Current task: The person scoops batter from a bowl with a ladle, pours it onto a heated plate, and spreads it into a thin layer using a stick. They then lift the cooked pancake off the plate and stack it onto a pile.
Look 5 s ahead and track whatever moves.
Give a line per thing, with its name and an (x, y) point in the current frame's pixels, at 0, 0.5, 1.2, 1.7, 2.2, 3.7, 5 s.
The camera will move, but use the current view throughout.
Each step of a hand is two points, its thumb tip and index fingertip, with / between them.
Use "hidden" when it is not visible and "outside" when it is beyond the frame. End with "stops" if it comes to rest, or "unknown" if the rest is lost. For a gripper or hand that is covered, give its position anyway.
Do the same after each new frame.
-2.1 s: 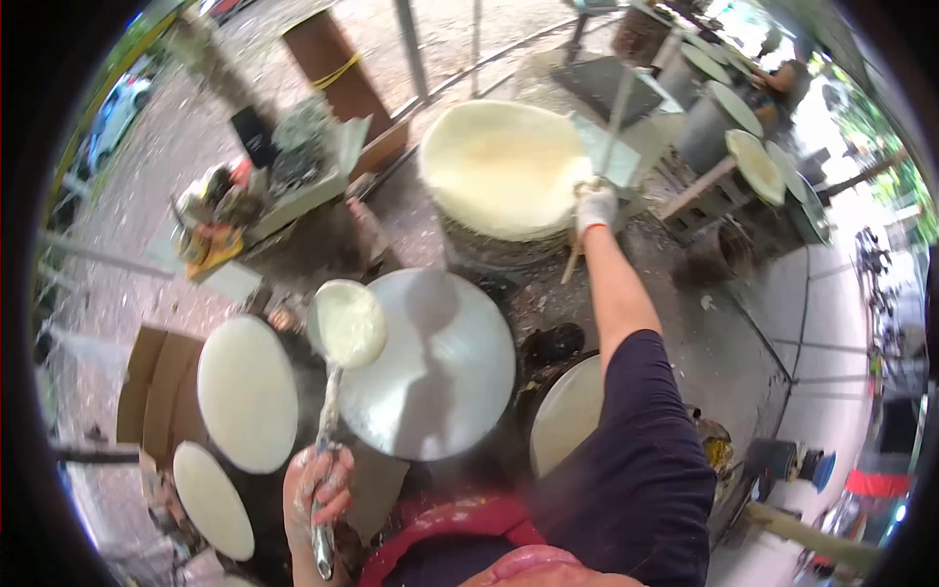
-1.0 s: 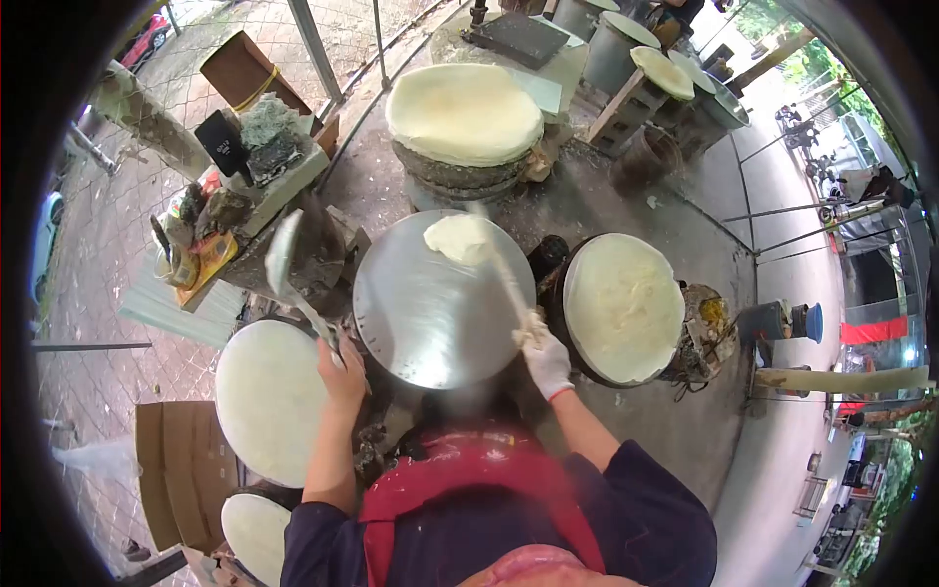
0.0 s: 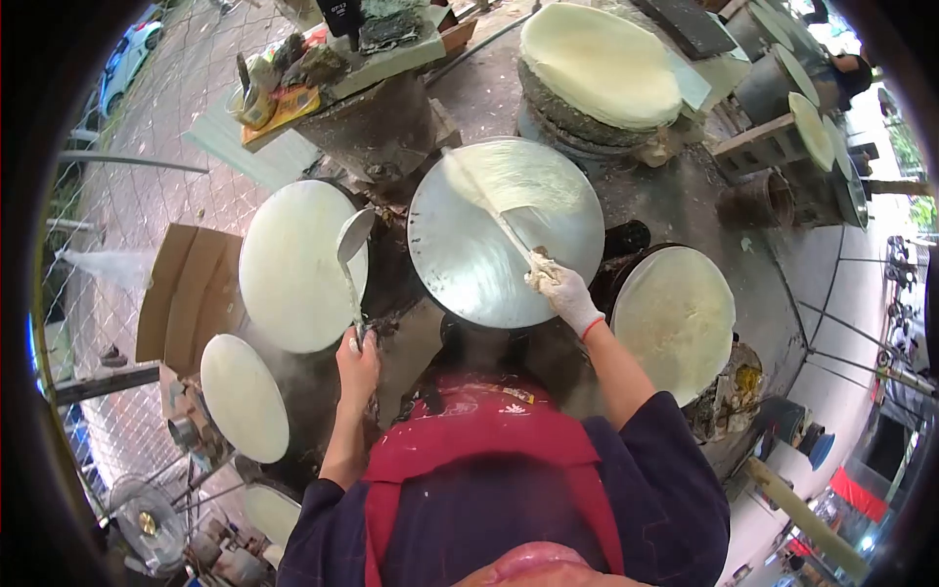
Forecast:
metal ladle: (351, 283) (362, 308) (404, 258) (415, 321) (288, 349) (373, 383) (493, 265)
flat wooden spreading stick: (514, 238) (548, 234) (515, 235) (509, 322) (482, 329) (570, 200) (546, 344)
left hand: (370, 335)/(370, 343) (382, 350)/(383, 361) (396, 304)/(386, 303) (389, 372)/(383, 369) (302, 389)/(304, 394) (399, 425)/(402, 430) (497, 275)/(491, 280)
right hand: (546, 276)/(541, 261) (574, 253)/(569, 247) (564, 260)/(556, 255) (500, 350)/(494, 354) (467, 332)/(462, 341) (576, 224)/(580, 218) (541, 373)/(543, 360)

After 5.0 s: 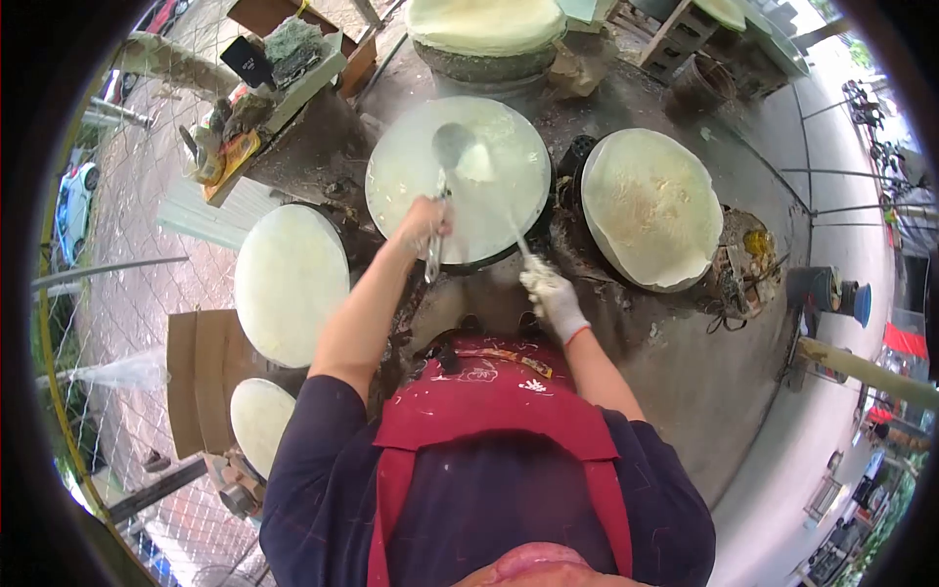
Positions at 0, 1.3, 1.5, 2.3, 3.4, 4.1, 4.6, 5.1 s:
metal ladle: (443, 194) (422, 279) (385, 287) (344, 344) outside (601, 563) (645, 571) outside
flat wooden spreading stick: (522, 247) (610, 209) (669, 112) outside (490, 431) (612, 585) (655, 578) outside
thin round pancake: (651, 207) (660, 203) (696, 183) outside (481, 20) stops
left hand: (451, 201)/(447, 208) (400, 312)/(426, 309) (369, 326)/(392, 320) (352, 383)/(367, 366) outside (615, 557)/(618, 554) (648, 571)/(647, 569) outside
right hand: (529, 275)/(528, 266) (631, 228)/(634, 199) (714, 161)/(710, 143) outside (511, 441)/(487, 427) (611, 586)/(613, 585) (660, 576)/(662, 570) outside

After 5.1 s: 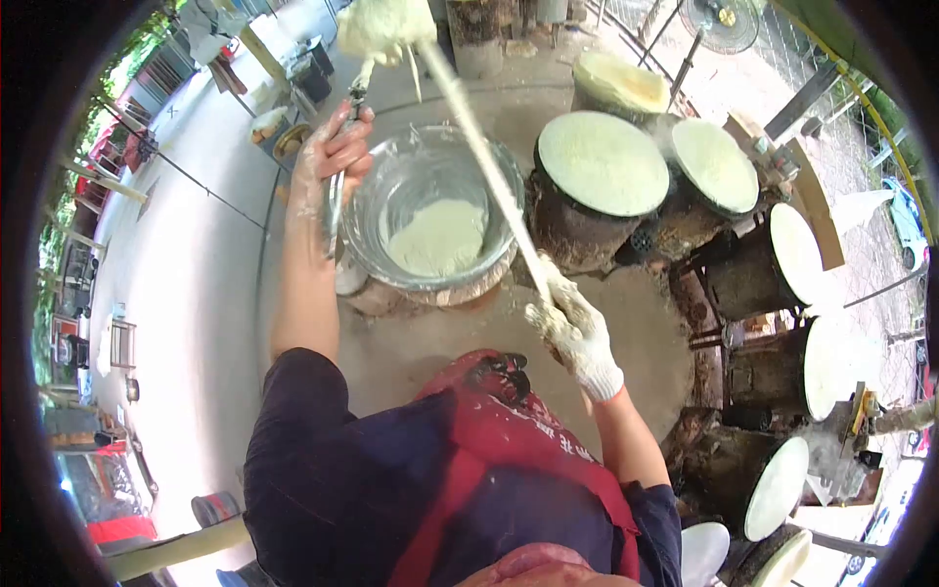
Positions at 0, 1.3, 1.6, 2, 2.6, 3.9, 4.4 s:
metal ladle: (359, 91) outside outside (737, 581) (756, 540) (747, 520) (739, 536)
flat wooden spreading stick: (516, 227) outside outside outside outside outside outside
left hand: (343, 112)/(368, 116) outside outside (727, 574)/(727, 571) (747, 532)/(746, 532) (733, 521)/(730, 520) (730, 529)/(732, 523)
right hand: (544, 306)/(544, 272) outside outside outside outside outside outside

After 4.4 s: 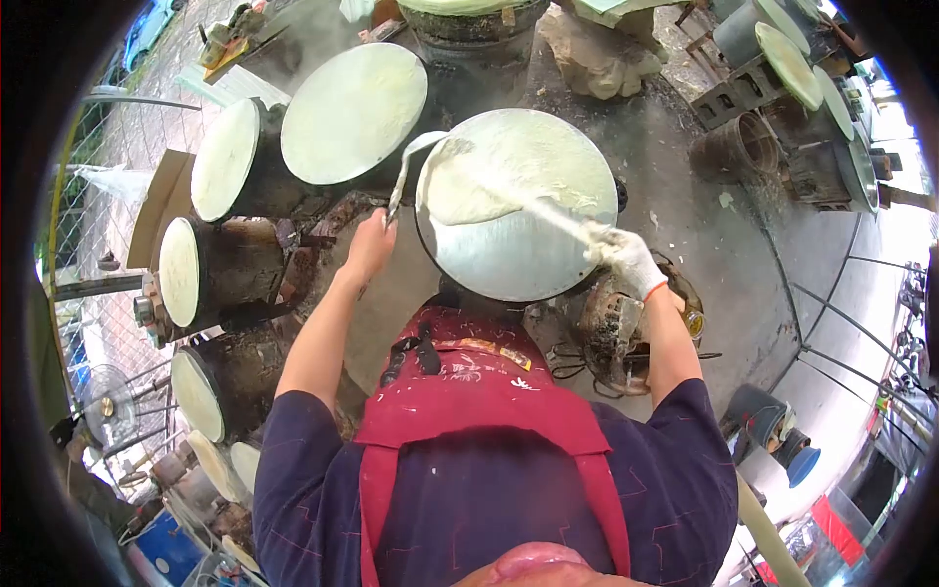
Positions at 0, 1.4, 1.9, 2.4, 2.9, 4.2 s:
metal ladle: (399, 183) (276, 292) (325, 322) (356, 324) (378, 317) (440, 276)
flat wooden spreading stick: (555, 216) (441, 285) (533, 318) (586, 270) (591, 318) (542, 313)
left hand: (394, 223)/(387, 222) (288, 326)/(289, 329) (341, 356)/(344, 361) (373, 363)/(371, 372) (390, 353)/(391, 360) (421, 280)/(424, 290)
right hand: (593, 249)/(586, 234) (436, 310)/(449, 314) (533, 339)/(542, 343) (590, 297)/(609, 279) (574, 341)/(584, 324) (537, 342)/(546, 325)

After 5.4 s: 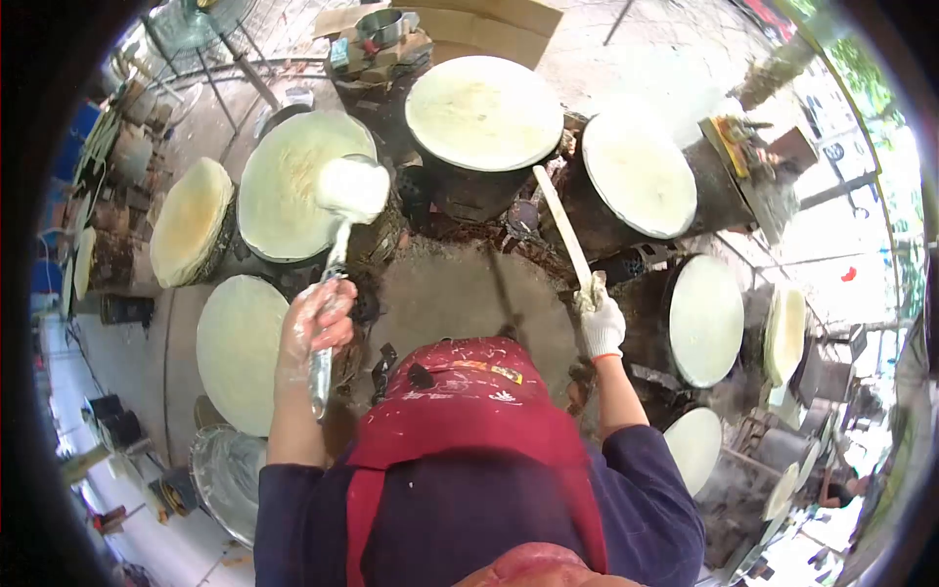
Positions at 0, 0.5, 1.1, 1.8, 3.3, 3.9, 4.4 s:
metal ladle: (337, 252) (289, 233) (249, 311) (197, 475) (200, 501) (148, 449) (304, 170)
flat wooden spreading stick: (575, 257) (479, 166) (408, 29) (244, 259) (202, 170) (260, 243) (508, 153)
thin round pancake: (484, 113) (484, 113) (481, 65) (295, 181) (184, 228) stops
left hand: (328, 278)/(350, 294) (280, 274)/(301, 259) (251, 351)/(263, 323) (213, 502)/(211, 487) (214, 519)/(205, 502) (162, 460)/(173, 452) (289, 190)/(309, 195)
right hand: (581, 296)/(596, 278) (496, 192)/(506, 169) (462, 30)/(445, 21) (262, 251)/(263, 240) (198, 188)/(201, 184) (219, 226)/(219, 217) (523, 204)/(533, 182)

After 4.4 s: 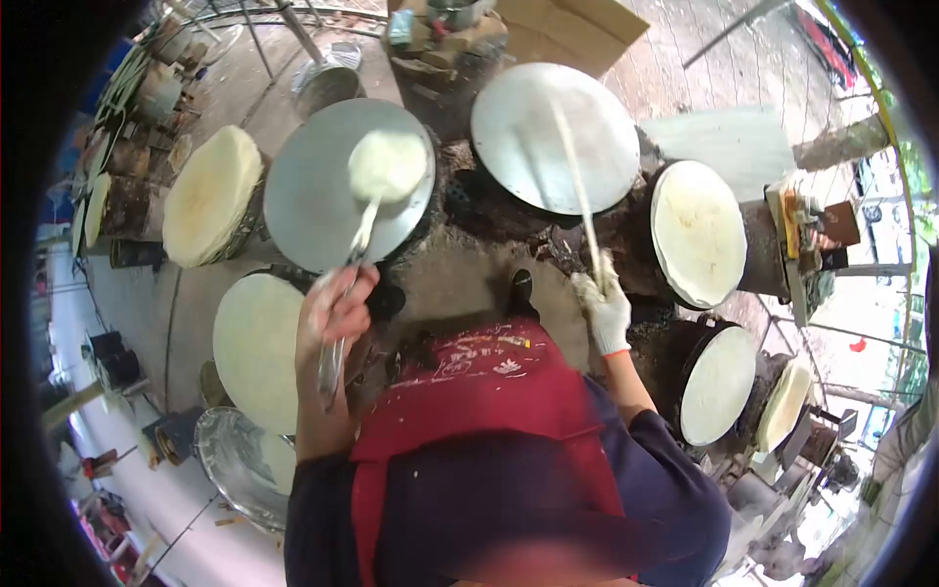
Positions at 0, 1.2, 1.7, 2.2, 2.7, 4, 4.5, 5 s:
metal ladle: (361, 242) (486, 90) (446, 108) (455, 147) (448, 157) (394, 185) (454, 209) (501, 209)
flat wooden spreading stick: (585, 217) (611, 157) (584, 143) (618, 115) (587, 128) (565, 205) (581, 214) (611, 209)
left hand: (343, 268)/(368, 277) (491, 113)/(490, 120) (457, 134)/(456, 145) (473, 173)/(475, 181) (459, 180)/(454, 184) (407, 224)/(407, 232) (473, 241)/(474, 249) (519, 239)/(516, 247)
right hand: (589, 280)/(603, 255) (609, 181)/(607, 178) (597, 167)/(594, 165) (643, 137)/(636, 133) (621, 145)/(608, 143) (557, 217)/(550, 224) (589, 235)/(588, 238) (625, 238)/(629, 227)

